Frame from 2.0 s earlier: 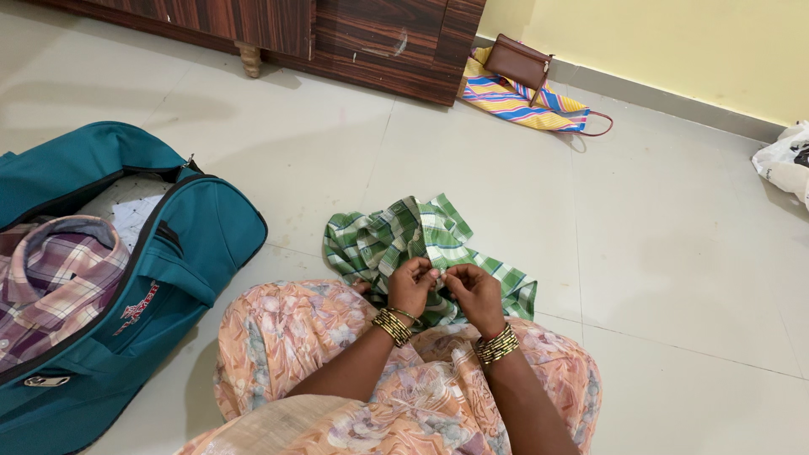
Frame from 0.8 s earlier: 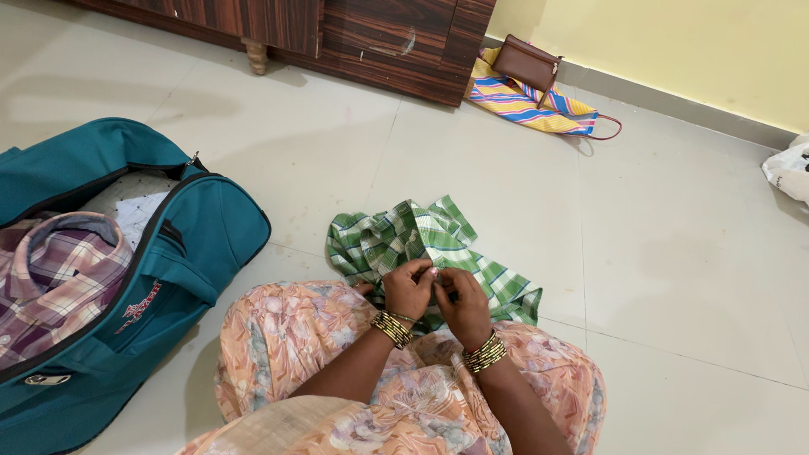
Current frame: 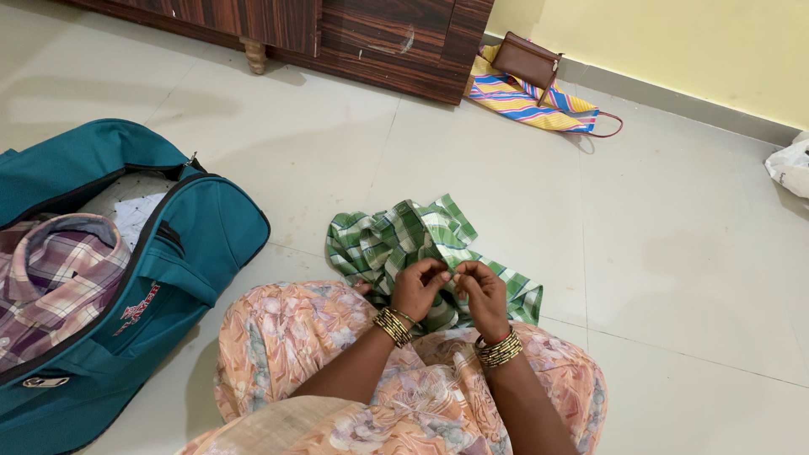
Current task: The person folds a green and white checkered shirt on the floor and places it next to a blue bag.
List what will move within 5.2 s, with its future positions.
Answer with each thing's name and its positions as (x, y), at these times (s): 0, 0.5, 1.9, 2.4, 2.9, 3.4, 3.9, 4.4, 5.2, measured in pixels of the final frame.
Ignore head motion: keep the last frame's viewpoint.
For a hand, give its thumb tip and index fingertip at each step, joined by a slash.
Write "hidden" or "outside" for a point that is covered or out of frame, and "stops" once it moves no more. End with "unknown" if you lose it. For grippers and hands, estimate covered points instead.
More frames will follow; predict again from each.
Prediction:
green and white checkered shirt: (427, 255) (426, 257) (412, 271) (461, 274) (487, 283) (477, 217) (454, 238) (454, 249) (450, 250)
left hand: (449, 274)/(446, 270) (444, 276)/(437, 275) (384, 278)/(353, 255) (365, 267)/(349, 249) (343, 139)/(332, 138) (417, 265)/(418, 215) (412, 307)/(410, 280) (392, 239)/(371, 222) (420, 288)/(418, 279)
right hand: (462, 274)/(458, 269) (455, 280)/(457, 272) (464, 291)/(465, 252) (599, 254)/(592, 252) (687, 213)/(680, 211) (511, 290)/(513, 240) (462, 309)/(460, 279) (441, 288)/(437, 266) (501, 257)/(492, 259)

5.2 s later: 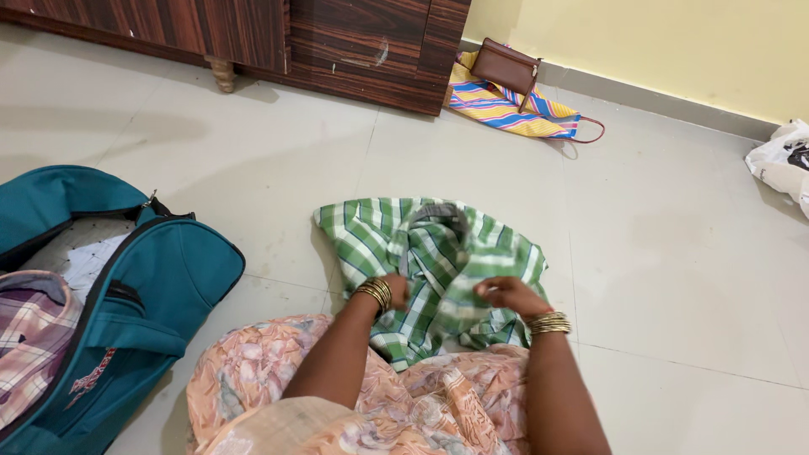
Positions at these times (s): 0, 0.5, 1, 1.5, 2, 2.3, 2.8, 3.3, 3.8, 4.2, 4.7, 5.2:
left hand: (407, 312)/(405, 301) (408, 279)/(404, 281) (412, 288)/(411, 284) (414, 279)/(408, 275) (426, 287)/(429, 283) (426, 283)/(429, 279) (429, 286)/(430, 277) (426, 281)/(428, 274) (432, 286)/(429, 279) (420, 277)/(416, 269) (421, 280)/(406, 264) (422, 279)/(409, 266)
right hand: (488, 279)/(480, 280) (450, 288)/(446, 287) (425, 288)/(435, 282) (457, 262)/(455, 266) (448, 286)/(446, 285) (438, 289)/(441, 286) (440, 284)/(447, 285) (441, 288)/(441, 286) (438, 288)/(438, 286) (426, 290)/(432, 284) (422, 292)/(430, 286) (433, 286)/(433, 285)

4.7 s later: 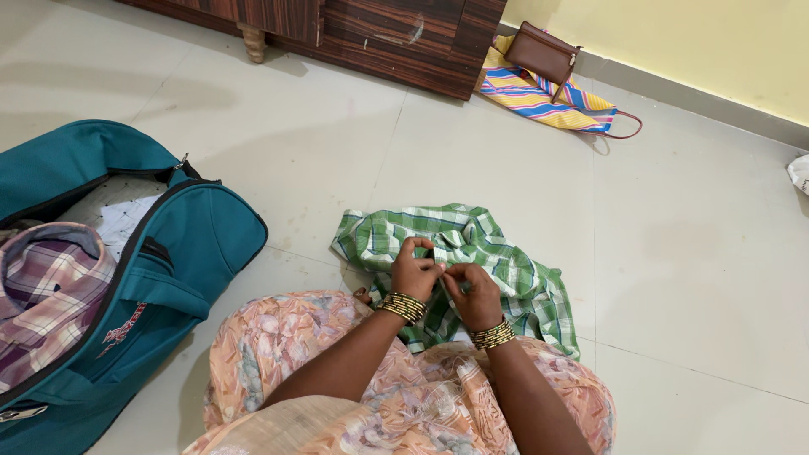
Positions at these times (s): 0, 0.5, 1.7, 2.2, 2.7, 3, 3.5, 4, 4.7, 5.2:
left hand: (443, 264)/(429, 248) (444, 264)/(431, 250) (460, 271)/(452, 260) (455, 275)/(445, 260) (449, 267)/(448, 262) (455, 280)/(452, 268) (452, 268)/(452, 261) (454, 271)/(457, 258) (452, 270)/(453, 258) (446, 268)/(446, 263)
right hand: (445, 277)/(453, 271) (455, 272)/(455, 271) (476, 258)/(488, 243) (473, 262)/(485, 243) (473, 276)/(478, 258) (472, 270)/(477, 255) (481, 263)/(495, 246) (465, 272)/(478, 249) (463, 272)/(479, 247) (453, 276)/(475, 249)

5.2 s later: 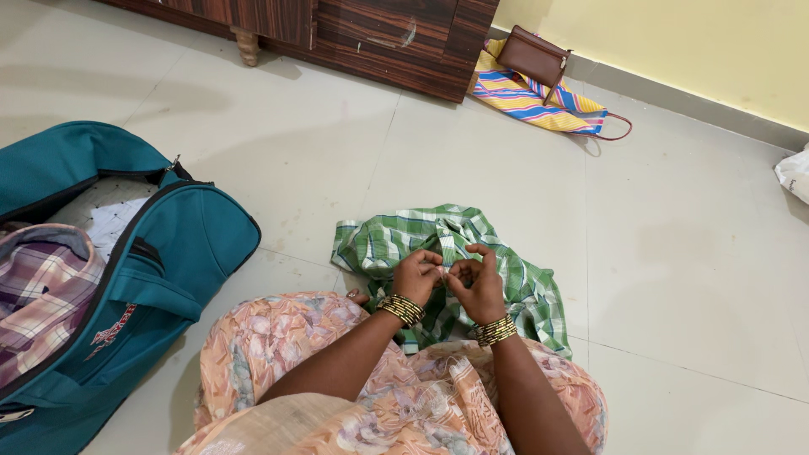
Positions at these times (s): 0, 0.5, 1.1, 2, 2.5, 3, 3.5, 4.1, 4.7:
left hand: (441, 267)/(440, 262) (435, 271)/(429, 264) (440, 269)/(423, 258) (447, 261)/(440, 253) (452, 270)/(445, 268) (445, 255)/(443, 257) (453, 271)/(450, 259) (452, 265)/(445, 260) (456, 274)/(455, 264)
right hand: (448, 276)/(469, 248) (441, 283)/(460, 255) (442, 279)/(456, 258) (462, 264)/(482, 243) (473, 258)/(489, 242) (467, 268)/(477, 248) (472, 263)/(483, 245) (464, 269)/(481, 245) (477, 263)/(492, 243)

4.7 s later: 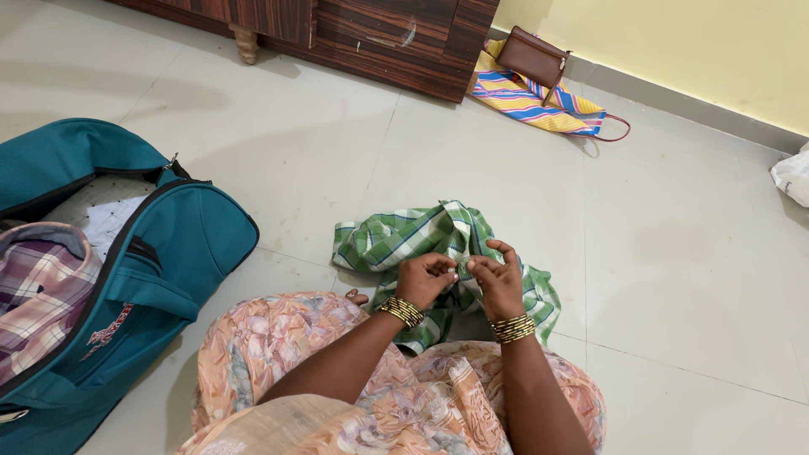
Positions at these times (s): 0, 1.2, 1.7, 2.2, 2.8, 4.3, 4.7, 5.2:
left hand: (455, 275)/(453, 265) (451, 269)/(453, 264) (451, 268)/(450, 266) (449, 267)/(442, 259) (441, 263)/(432, 249) (445, 256)/(444, 257) (471, 292)/(456, 269) (443, 253)/(439, 256)
right hand: (475, 264)/(490, 244) (460, 274)/(484, 245) (471, 267)/(488, 246) (449, 274)/(474, 248) (451, 274)/(475, 247) (456, 272)/(477, 239) (482, 254)/(500, 229) (457, 275)/(480, 244)

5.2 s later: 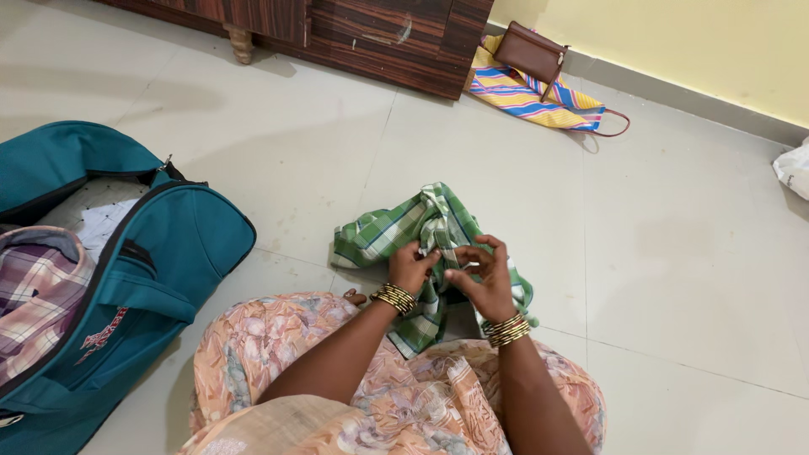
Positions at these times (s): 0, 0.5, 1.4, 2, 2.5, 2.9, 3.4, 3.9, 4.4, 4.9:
right hand: (453, 273)/(476, 242) (464, 259)/(490, 236) (459, 262)/(487, 238) (464, 263)/(488, 238) (446, 268)/(470, 244) (440, 267)/(461, 244) (516, 440)/(514, 435) (457, 268)/(452, 260) (452, 266)/(454, 259) (442, 270)/(446, 267)

